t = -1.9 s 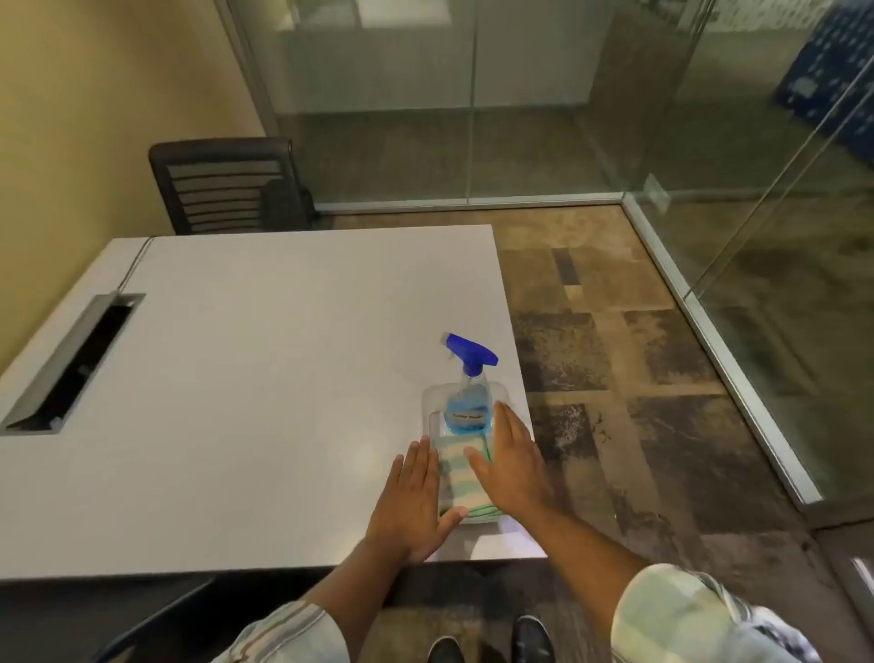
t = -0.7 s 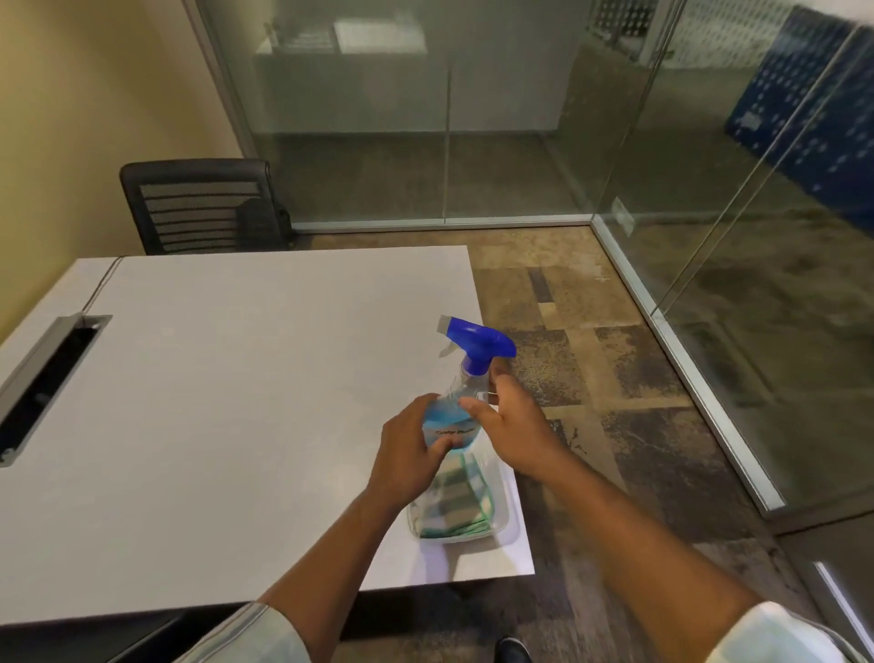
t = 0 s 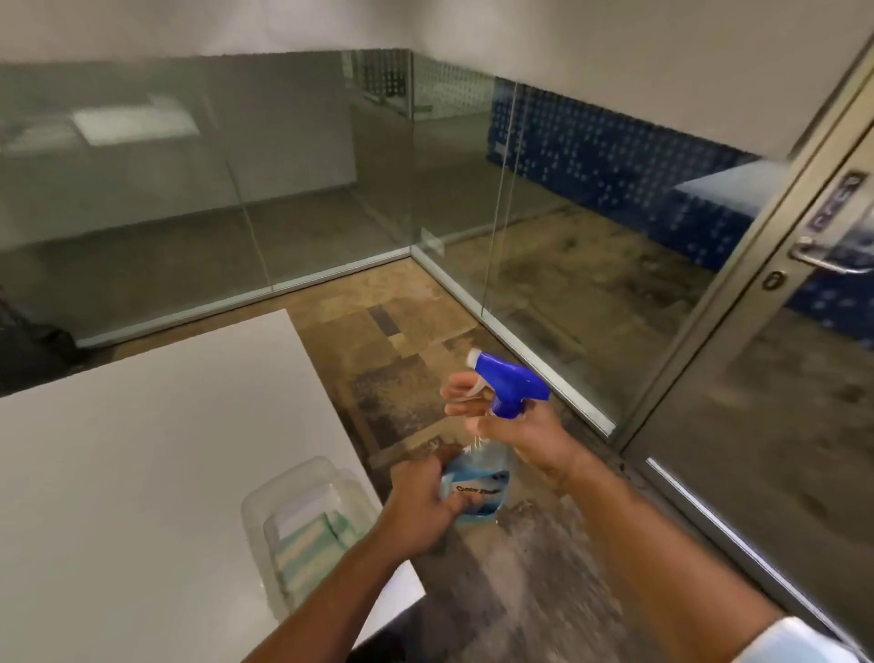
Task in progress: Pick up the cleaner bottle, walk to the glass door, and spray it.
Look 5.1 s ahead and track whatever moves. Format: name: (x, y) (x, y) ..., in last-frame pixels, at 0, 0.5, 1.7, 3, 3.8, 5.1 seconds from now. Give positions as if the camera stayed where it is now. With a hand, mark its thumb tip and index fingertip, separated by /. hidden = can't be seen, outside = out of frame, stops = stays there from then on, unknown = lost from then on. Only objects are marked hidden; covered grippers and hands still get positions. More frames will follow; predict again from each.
spray bottle with blue trigger head: (486, 455) (789, 443) outside outside outside outside
left hand: (491, 494)/(479, 450) (744, 485)/(724, 448) outside outside outside outside
right hand: (481, 423)/(471, 382) (784, 396)/(773, 359) outside outside outside outside

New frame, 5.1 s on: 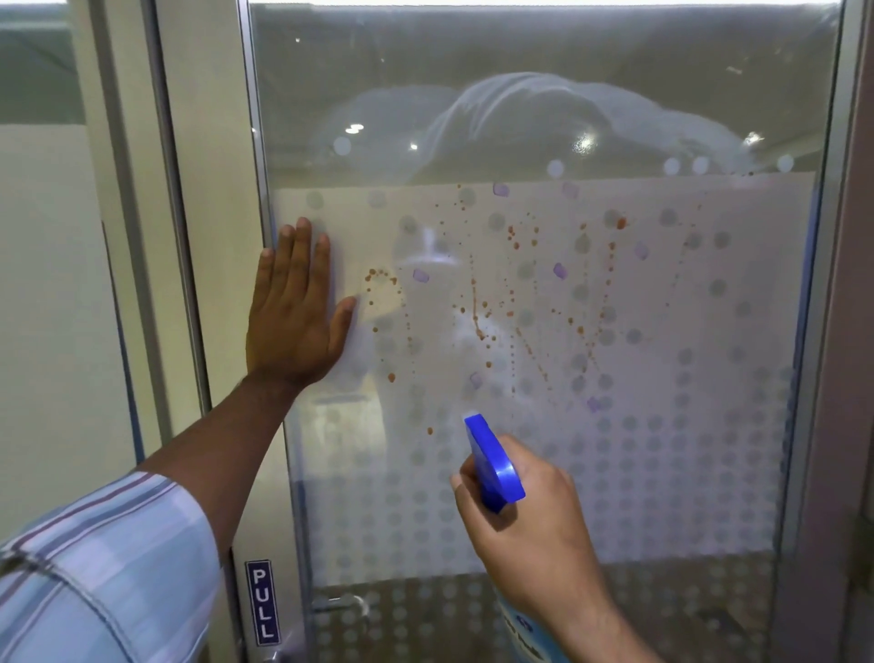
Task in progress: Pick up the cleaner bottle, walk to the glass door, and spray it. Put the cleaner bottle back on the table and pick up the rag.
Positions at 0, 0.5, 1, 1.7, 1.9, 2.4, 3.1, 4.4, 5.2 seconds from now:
spray bottle with blue trigger head: (522, 618) (612, 588) (713, 539) (628, 352) (574, 337) (462, 406) (459, 594) hidden hidden
right hand: (461, 475)/(483, 497) (581, 456)/(588, 462) (688, 410)/(690, 411) (596, 224)/(601, 232) (532, 215)/(537, 224) (408, 290)/(415, 294) (417, 457)/(425, 463) unknown

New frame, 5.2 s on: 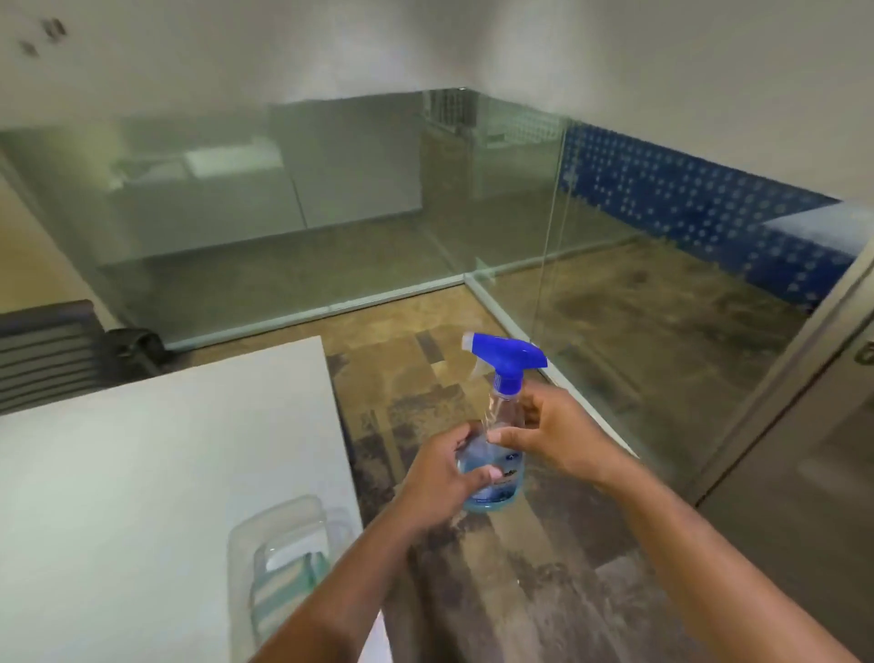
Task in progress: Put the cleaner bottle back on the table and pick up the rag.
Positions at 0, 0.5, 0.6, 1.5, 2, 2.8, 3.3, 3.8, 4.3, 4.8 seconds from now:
spray bottle with blue trigger head: (497, 435) (243, 455) (195, 470) (171, 533) (172, 534) (172, 534) (172, 534) (172, 534) (172, 534) hidden
green and white striped rag: (287, 595) (287, 595) (287, 595) (287, 595) (287, 595) (277, 614) (267, 595) (254, 536) (383, 483) (743, 450)
left hand: (497, 472)/(493, 436) (236, 489)/(233, 460) (197, 499)/(194, 469) (163, 563)/(167, 541) (165, 566)/(136, 554) (262, 651)/(228, 548) (251, 641)/(220, 538) (259, 531)/(249, 501) (394, 459)/(392, 451) (716, 440)/(719, 426)
right hand: (491, 437)/(496, 416) (213, 466)/(217, 444) (171, 478)/(172, 456) (152, 537)/(161, 518) (181, 527)/(195, 498) (283, 604)/(288, 548) (293, 560)/(283, 554) (287, 517)/(279, 501) (417, 482)/(425, 446) (672, 464)/(737, 418)

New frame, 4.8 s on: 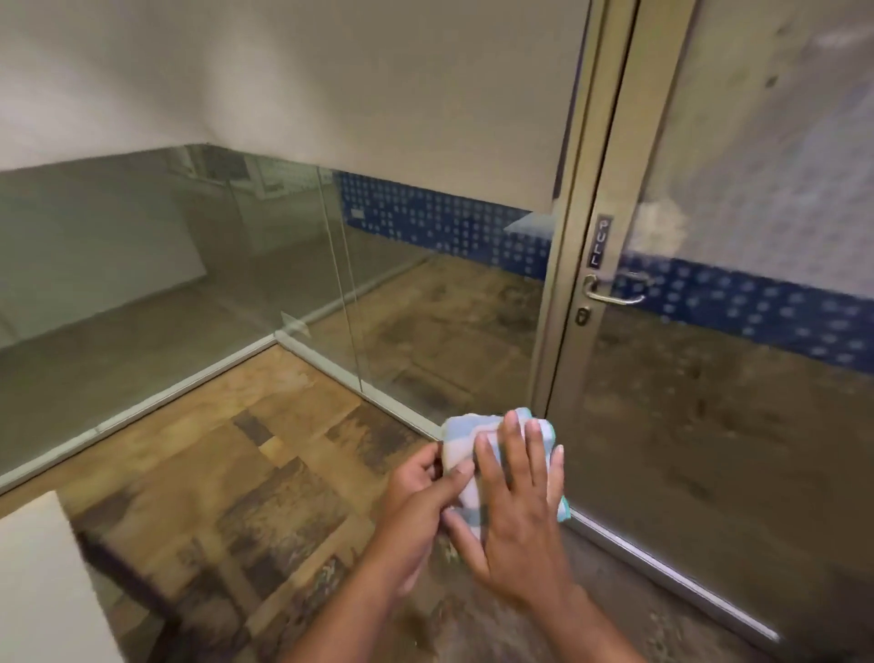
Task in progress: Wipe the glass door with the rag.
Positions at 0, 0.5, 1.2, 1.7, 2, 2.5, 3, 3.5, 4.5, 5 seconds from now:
green and white striped rag: (494, 465) (708, 329) (784, 80) outside outside (866, 21) (800, 84) (828, 71) (861, 110) (850, 134)
left hand: (475, 462)/(477, 444) (645, 303)/(656, 306) (738, 19)/outside outside outside outside outside outside outside outside
right hand: (451, 501)/(486, 432) (682, 346)/(734, 305) (769, 99)/(843, 33) outside outside (825, 22)/outside (759, 105)/(778, 53) (783, 96)/(815, 36) (832, 100)/(867, 61) (815, 142)/(835, 104)

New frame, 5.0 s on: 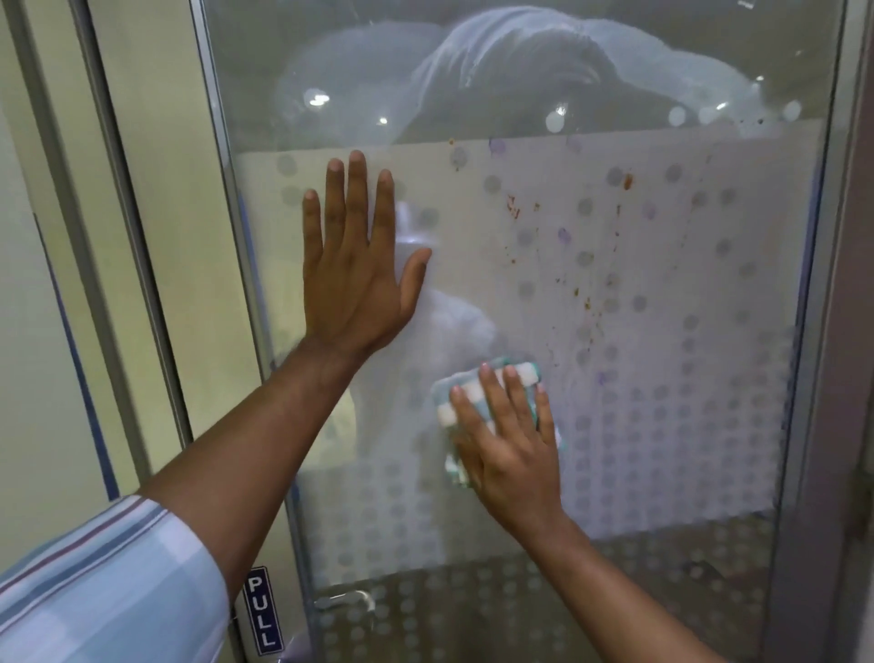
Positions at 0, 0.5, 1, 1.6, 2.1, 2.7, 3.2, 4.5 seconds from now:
green and white striped rag: (494, 417) (497, 405) (526, 378) (554, 341) (633, 300) (595, 259) (565, 262) (523, 189)
left hand: (416, 243)/(370, 170) (447, 266)/(408, 197) (449, 266)/(412, 198) (448, 269)/(413, 198) (445, 269)/(410, 199) (448, 268)/(410, 199) (447, 269)/(410, 199) (408, 252)/(370, 180)
right hand: (464, 422)/(461, 381) (476, 416)/(472, 375) (492, 385)/(497, 343) (521, 347)/(527, 302) (598, 299)/(625, 252) (560, 254)/(585, 200) (537, 259)/(551, 208) (488, 168)/(502, 116)

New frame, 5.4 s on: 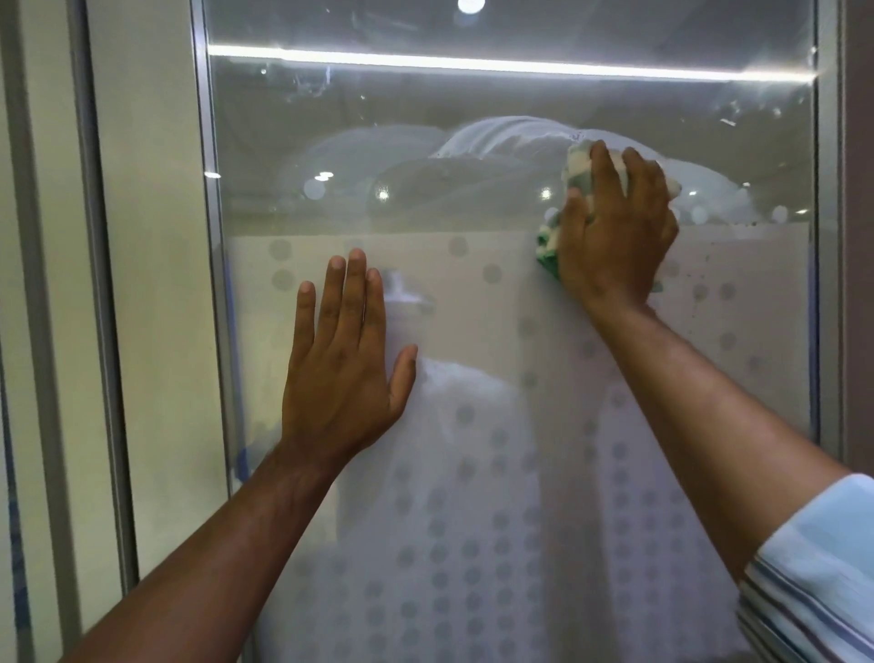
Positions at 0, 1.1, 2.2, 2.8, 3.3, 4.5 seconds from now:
green and white striped rag: (605, 216) (547, 318) (665, 278) (700, 308) (763, 347) (618, 462)
left hand: (403, 340)/(361, 267) (413, 343)/(367, 264) (537, 356)/(512, 282) stops
right hand: (579, 194)/(603, 147) (510, 329)/(509, 267) (634, 285)/(633, 225) (664, 314)/(678, 251) (735, 350)/(765, 299) (568, 487)/(586, 423)

